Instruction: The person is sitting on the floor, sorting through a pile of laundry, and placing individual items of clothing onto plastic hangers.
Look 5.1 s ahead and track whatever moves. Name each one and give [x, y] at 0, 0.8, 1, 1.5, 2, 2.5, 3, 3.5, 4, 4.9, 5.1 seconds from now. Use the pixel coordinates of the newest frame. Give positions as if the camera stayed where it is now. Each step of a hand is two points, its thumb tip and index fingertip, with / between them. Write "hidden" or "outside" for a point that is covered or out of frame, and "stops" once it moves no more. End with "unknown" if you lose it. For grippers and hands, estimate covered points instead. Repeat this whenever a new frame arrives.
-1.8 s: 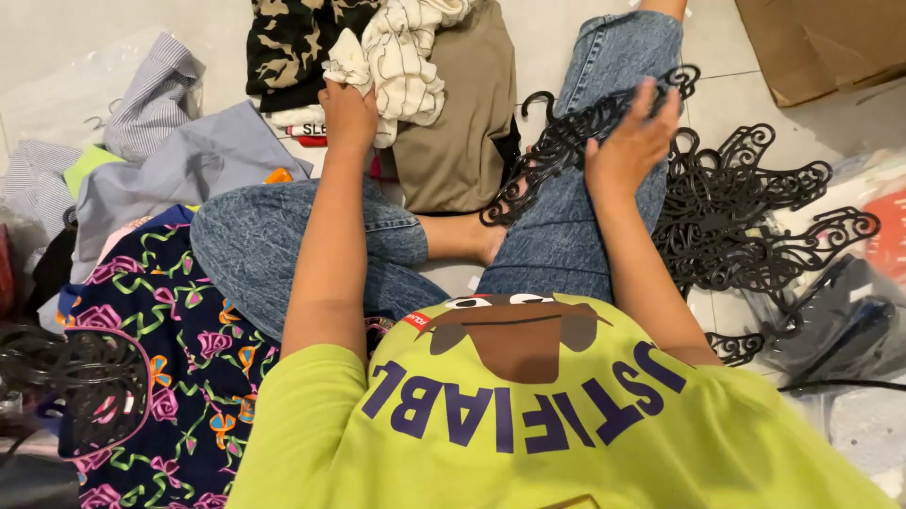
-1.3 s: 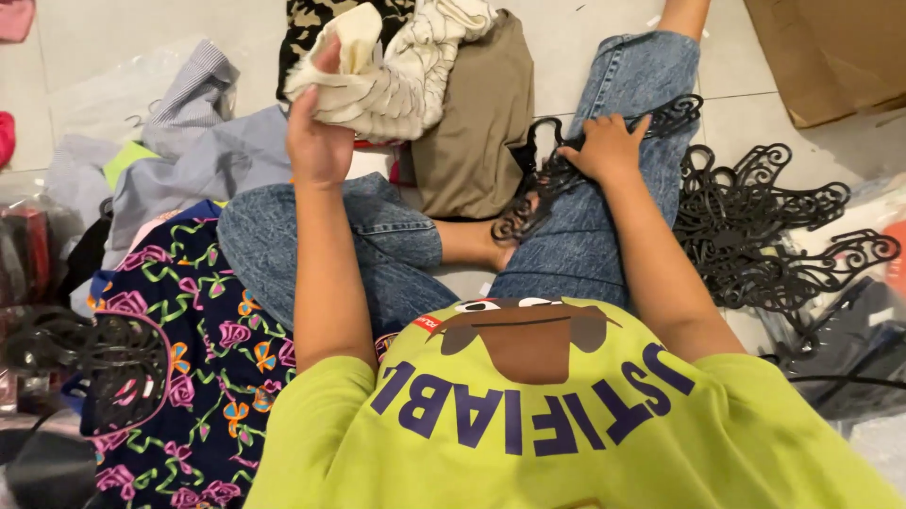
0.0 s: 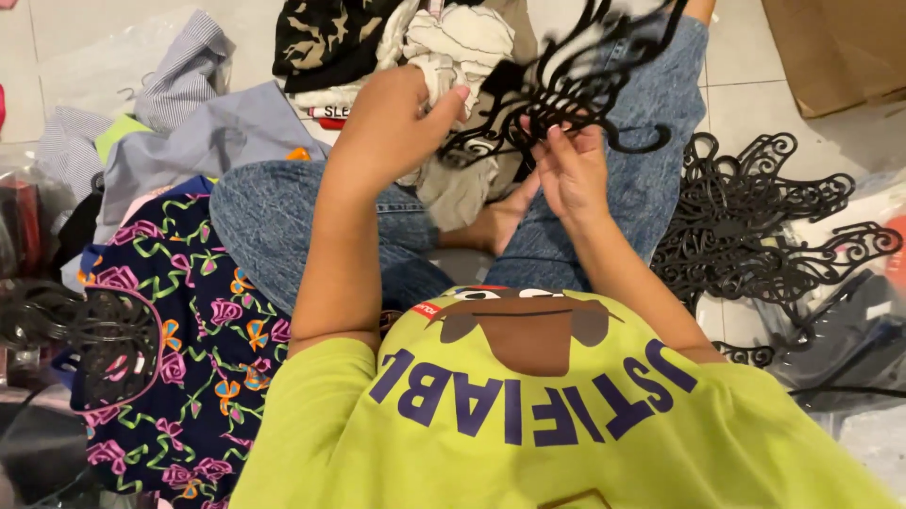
white ruffled sleeveless top: [456, 99] [454, 117] [443, 132] [415, 129] [414, 130] [429, 122] [437, 120] [421, 124] [444, 128] [462, 113] [483, 109]
black ornate plastic hanger: [563, 93] [566, 88] [510, 116] [490, 134] [508, 108] [526, 106] [528, 107] [497, 123] [521, 133] [523, 142] [518, 143]
left hand: [460, 97]/[438, 120] [443, 134]/[436, 74] [435, 120]/[443, 73] [299, 45]/[321, 27] [284, 57]/[295, 18] [322, 73]/[339, 34] [341, 108]/[370, 94] [279, 73]/[292, 45] [350, 108]/[366, 98] [420, 166]/[397, 113] [469, 152]/[476, 111]
right hand: [556, 134]/[566, 121] [546, 133]/[561, 116] [524, 156]/[521, 142] [538, 172]/[545, 170] [556, 140]/[553, 122] [560, 143]/[558, 119] [548, 145]/[552, 125] [548, 146]/[547, 121] [579, 141]/[573, 118] [585, 130]/[575, 121] [578, 131]/[572, 133]

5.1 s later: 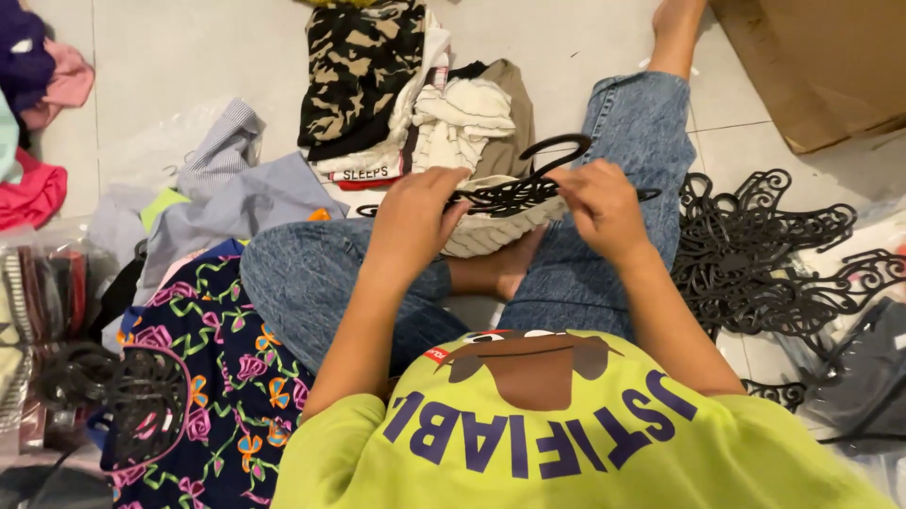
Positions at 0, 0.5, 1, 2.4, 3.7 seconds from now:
white ruffled sleeveless top: [474, 170] [479, 169] [468, 170] [454, 177] [446, 188]
black ornate plastic hanger: [507, 197] [511, 189] [489, 168] [468, 185] [451, 187]
left hand: [464, 207]/[468, 172] [459, 196]/[465, 191] [430, 184]/[431, 177] [412, 200]/[414, 190] [401, 201]/[404, 192]
right hand: [559, 183]/[554, 185] [593, 177]/[581, 174] [613, 154]/[634, 121] [560, 174]/[560, 174] [588, 165]/[606, 145]

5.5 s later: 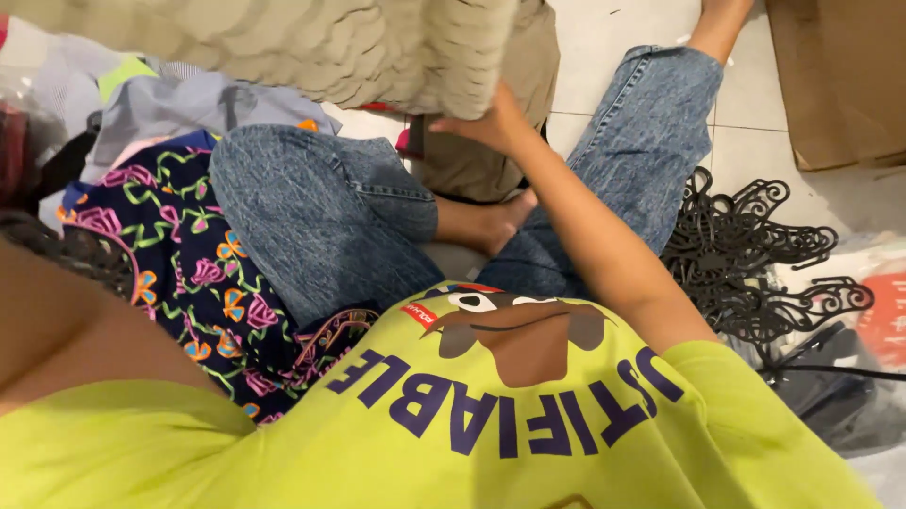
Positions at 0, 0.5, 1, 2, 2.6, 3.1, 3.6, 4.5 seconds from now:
white ruffled sleeveless top: [340, 49] [79, 282] [178, 341] [190, 312] [230, 272] stops
black ornate plastic hanger: hidden hidden [69, 297] [114, 280] stops
khaki T-shirt: [503, 120] [503, 120] [503, 120] [503, 120] [493, 93] [528, 144] stops
right hand: [435, 130]/[446, 71] [264, 306]/[240, 295] [294, 389]/[267, 371] [365, 265]/[332, 243] [487, 142]/[489, 120] [486, 246]/[483, 230] [697, 166]/[727, 157] [696, 229]/[730, 237]

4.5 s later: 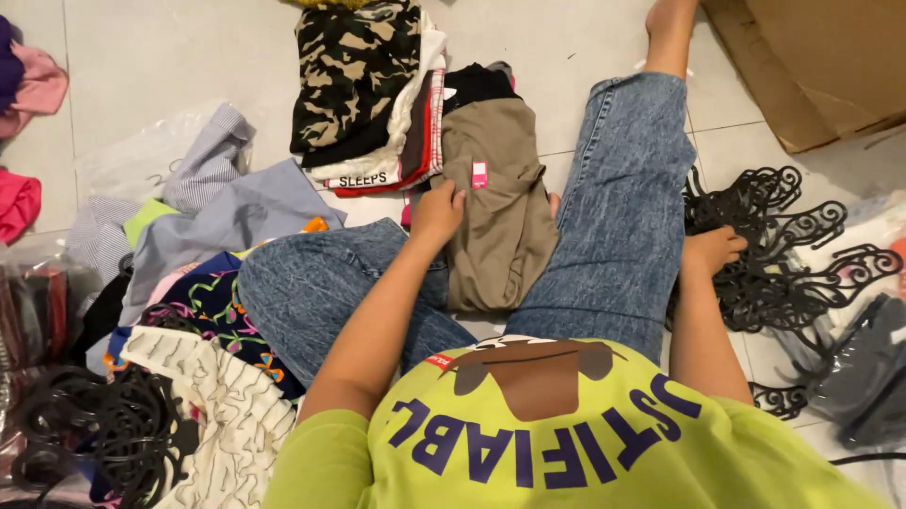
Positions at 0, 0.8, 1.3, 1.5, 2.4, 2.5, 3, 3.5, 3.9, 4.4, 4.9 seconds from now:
khaki T-shirt: [495, 201] [491, 206] [491, 206] [491, 206] [491, 206] [491, 206] [489, 204] [486, 206] [485, 205] [482, 202] [476, 204]
black ornate plastic hanger: [729, 262] [611, 158] [512, 191] [528, 192] [578, 166] [566, 170] [613, 148] [601, 151] [573, 158] [577, 165] [572, 201]
left hand: [460, 193]/[451, 193] [460, 199]/[425, 163] [466, 215]/[458, 193] [461, 215]/[458, 199] [453, 219]/[460, 193] [448, 223]/[455, 200] [447, 206]/[430, 209] [421, 188]/[407, 176] [434, 183]/[429, 180] [422, 186]/[412, 186] [414, 179]/[419, 181]
right hand: [686, 232]/[723, 231] [571, 196]/[609, 156] [491, 248]/[507, 197] [514, 231]/[530, 186] [565, 177]/[553, 177] [552, 176]/[544, 180] [587, 158]/[567, 167] [569, 157]/[569, 171] [541, 172]/[536, 170] [554, 187]/[605, 145] [581, 211]/[580, 196]

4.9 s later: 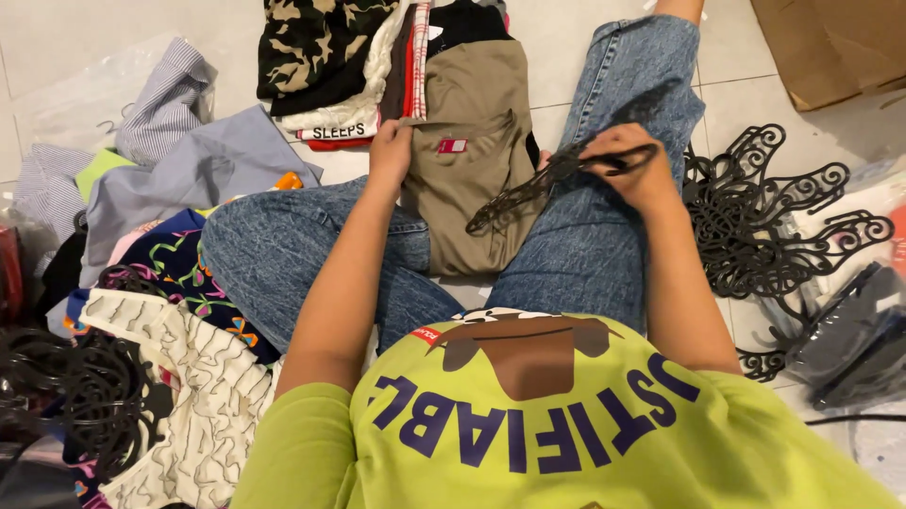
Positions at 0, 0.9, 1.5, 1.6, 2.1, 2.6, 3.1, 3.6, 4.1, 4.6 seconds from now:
khaki T-shirt: [473, 158] [480, 168] [495, 178] [501, 176] [485, 171] [472, 174] [477, 168] [480, 156] [486, 168] [496, 154]
black ornate plastic hanger: [578, 158] [548, 75] [560, 100] [564, 94] [549, 114] [510, 137] [549, 119] [566, 105] [534, 131] [513, 92]
left hand: [405, 129]/[411, 131] [445, 119]/[461, 119] [397, 111]/[407, 101] [423, 117]/[425, 106] [396, 110]/[385, 101] [389, 106]/[379, 97] [396, 111]/[395, 116] [379, 107]/[355, 72] [441, 136]/[440, 127] [387, 109]/[386, 108]
right hand: [587, 170]/[587, 153] [572, 72]/[546, 72] [591, 96]/[603, 97] [592, 97]/[599, 92] [553, 115]/[568, 107] [511, 151]/[527, 144] [564, 116]/[579, 109] [587, 104]/[604, 95] [550, 127]/[573, 113] [653, 105]/[656, 98]

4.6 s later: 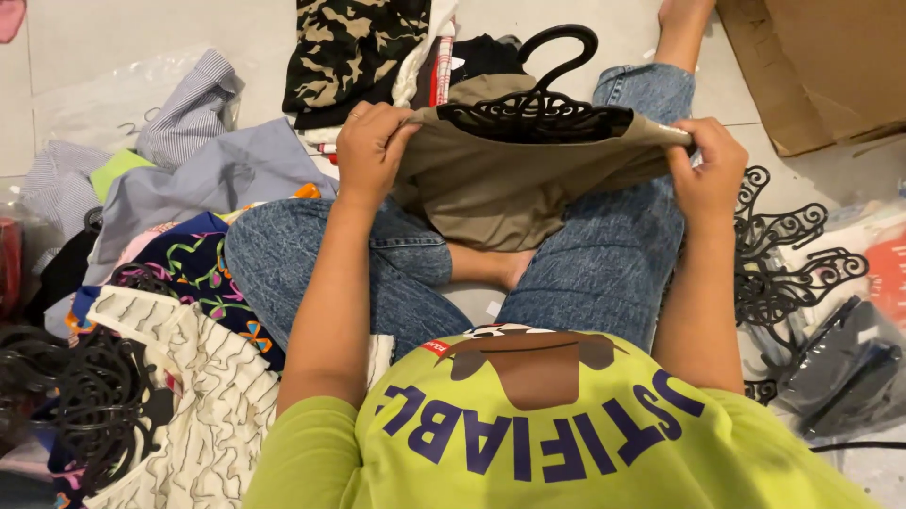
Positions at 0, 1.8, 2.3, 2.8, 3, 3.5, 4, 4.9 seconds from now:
khaki T-shirt: [517, 173] [332, 124] [251, 216] outside [236, 456] [211, 417] [209, 400] [234, 353]
black ornate plastic hanger: [535, 117] hidden hidden hidden [104, 395] [79, 395] stops
camouflage garment: [354, 49] [354, 49] [354, 49] [354, 49] [354, 49] [354, 49] [354, 49] [373, 45]
right hand: [663, 140]/[667, 134] [586, 125]/[589, 81] [513, 72]/[481, 88] outside/[437, 477] outside/[435, 456] [341, 412]/[339, 372] [452, 252]/[433, 225] [502, 194]/[508, 197]

